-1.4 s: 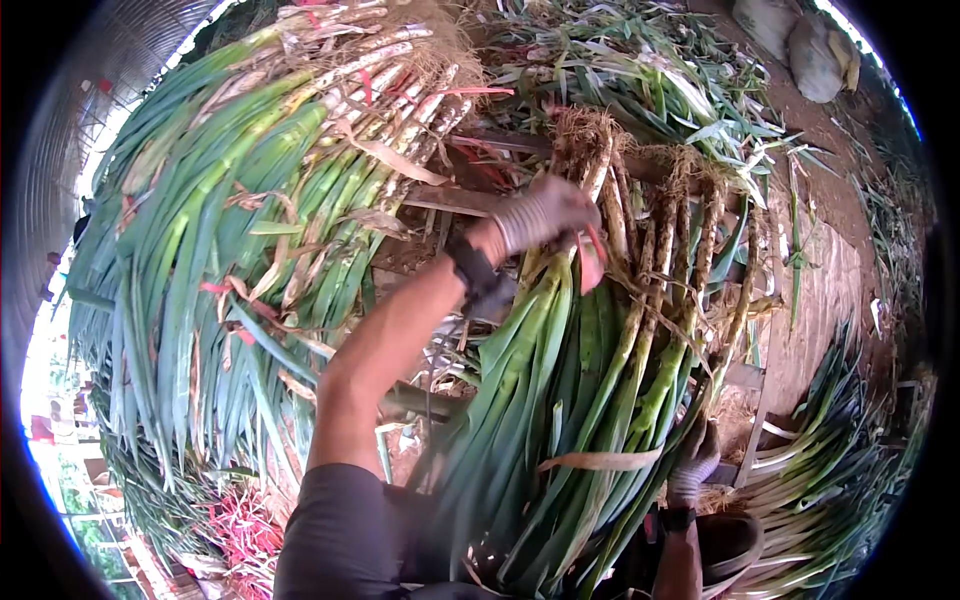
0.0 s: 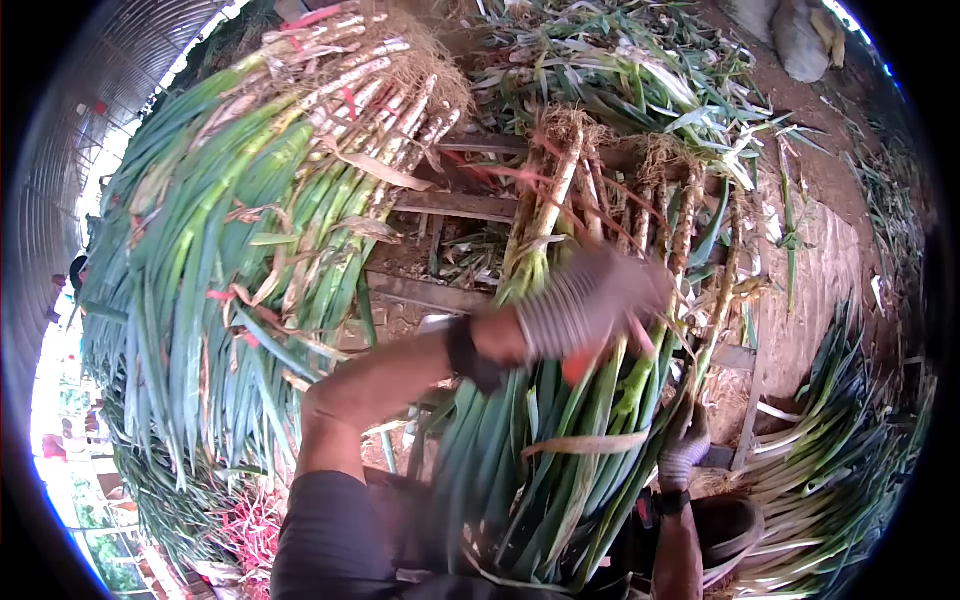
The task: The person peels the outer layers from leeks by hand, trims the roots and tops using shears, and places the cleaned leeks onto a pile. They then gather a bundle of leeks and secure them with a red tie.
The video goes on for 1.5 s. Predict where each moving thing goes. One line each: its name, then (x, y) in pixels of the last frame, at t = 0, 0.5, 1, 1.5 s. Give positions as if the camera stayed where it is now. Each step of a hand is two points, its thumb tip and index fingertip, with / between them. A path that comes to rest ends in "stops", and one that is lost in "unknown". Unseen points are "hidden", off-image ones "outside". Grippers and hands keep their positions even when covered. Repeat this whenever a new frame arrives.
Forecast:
red plastic tie: (585, 354) (445, 591) (394, 561) hidden
left hand: (645, 321)/(652, 314) outside outside (207, 592)/(187, 581)
right hand: (691, 401)/(684, 401) (688, 405)/(684, 405) (678, 419)/(684, 400) (695, 400)/(691, 382)

